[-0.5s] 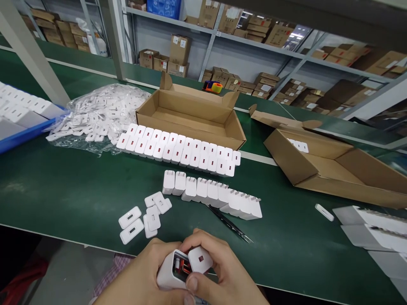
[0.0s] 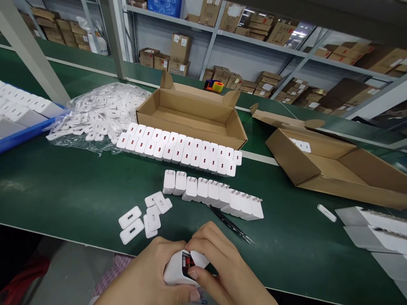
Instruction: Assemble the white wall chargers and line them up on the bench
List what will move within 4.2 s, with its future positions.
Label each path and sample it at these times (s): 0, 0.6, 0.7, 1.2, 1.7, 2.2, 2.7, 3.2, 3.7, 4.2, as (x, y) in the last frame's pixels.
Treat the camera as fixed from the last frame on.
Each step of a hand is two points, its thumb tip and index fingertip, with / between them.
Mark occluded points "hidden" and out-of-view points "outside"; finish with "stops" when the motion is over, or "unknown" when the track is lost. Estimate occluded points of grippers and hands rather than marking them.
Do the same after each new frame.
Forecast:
white wall charger: (179, 269) (188, 278) (194, 283) (188, 259) (188, 260) (189, 265) (188, 268) (183, 264) (179, 256) (179, 258)
white slotted charger cap: (199, 258) (209, 252) (230, 251) (217, 253) (200, 239) (195, 244) (194, 246) (193, 255) (189, 248) (186, 243)
left hand: (199, 294)/(190, 280) (208, 303)/(201, 283) (213, 301)/(207, 280) (212, 275)/(188, 267) (210, 273)/(198, 261) (203, 268)/(200, 254) (201, 272)/(196, 256) (201, 261)/(191, 254) (194, 247)/(187, 247) (183, 226)/(177, 250)
right hand: (189, 266)/(183, 257) (194, 272)/(192, 244) (207, 271)/(204, 235) (205, 240)/(200, 230) (203, 233)/(195, 235) (202, 244)/(195, 239) (206, 249)/(197, 248) (204, 254)/(192, 250) (171, 284)/(179, 241) (188, 262)/(175, 242)

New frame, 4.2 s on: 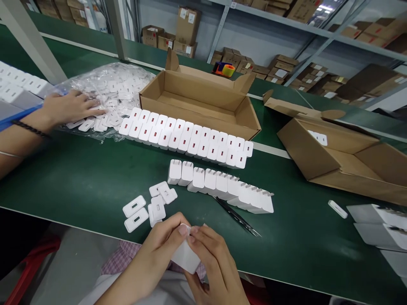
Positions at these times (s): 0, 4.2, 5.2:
white wall charger: (186, 252) (254, 163) (254, 163)
white wall charger: (267, 202) (269, 204) (199, 279)
left hand: (192, 220)/(185, 243) (156, 217)/(151, 190) (182, 290)/(191, 219)
right hand: (195, 255)/(182, 235) (263, 211)/(265, 186) unknown

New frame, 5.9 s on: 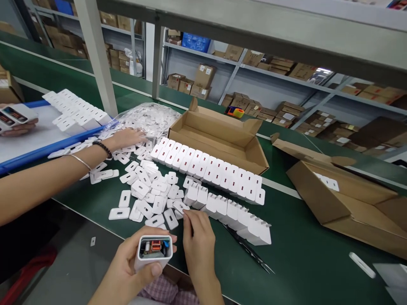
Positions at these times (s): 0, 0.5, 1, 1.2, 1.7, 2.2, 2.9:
white wall charger: (154, 252) (188, 277) (186, 277) (186, 280) (197, 279) (213, 296) (216, 274)
white slotted charger cap: (182, 208) (198, 262) (195, 268) (190, 263) (199, 267) hidden hidden
left hand: (163, 258)/(168, 237) (205, 288)/(194, 269) (202, 285)/(194, 259) (199, 272)/(189, 264) (202, 247)/(197, 262) (210, 260)/(208, 263) (217, 269)/(214, 244)
right hand: (189, 216)/(181, 215) (214, 269)/(202, 262) (212, 279)/(199, 271) outside/(192, 264) (206, 284)/(197, 276) unknown

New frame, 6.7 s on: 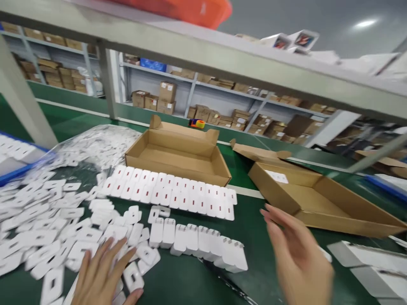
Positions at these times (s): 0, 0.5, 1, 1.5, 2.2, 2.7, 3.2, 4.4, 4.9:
white wall charger: (238, 257) (238, 257) (238, 257) (238, 257) (256, 281) outside outside outside outside
white slotted charger cap: hidden (139, 277) (150, 293) (268, 282) (254, 269) (247, 261) outside outside outside
left hand: (138, 275)/(138, 247) (118, 263)/(128, 241) (114, 288)/(128, 276) (130, 299)/(141, 296) unknown
right hand: (259, 227)/(255, 213) (140, 294)/(131, 281) (159, 296)/(146, 291) (250, 263)/(251, 262) (255, 284)/(237, 262) (250, 267)/(246, 256) outside outside outside

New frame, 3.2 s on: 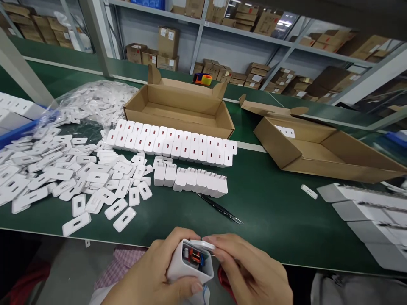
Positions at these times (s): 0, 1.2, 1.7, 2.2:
white wall charger: (190, 263) (178, 259) (175, 239) (181, 253)
white slotted charger cap: (202, 245) (182, 242) (175, 237) (180, 252)
left hand: (206, 280)/(202, 247) (184, 251)/(188, 239) (173, 227)/(184, 237) (171, 227)/(182, 244)
right hand: (218, 246)/(205, 248) (181, 267)/(178, 245) (194, 284)/(187, 226) (182, 246)/(177, 238)

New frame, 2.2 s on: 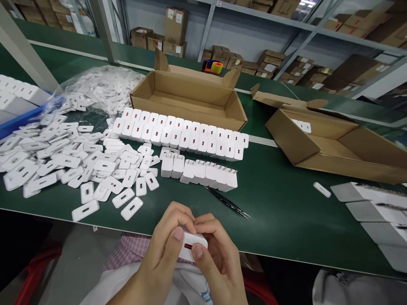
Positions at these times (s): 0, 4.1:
left hand: (181, 221)/(192, 238) (312, 190)/(284, 175)
right hand: (194, 240)/(188, 231) (299, 185)/(294, 174)

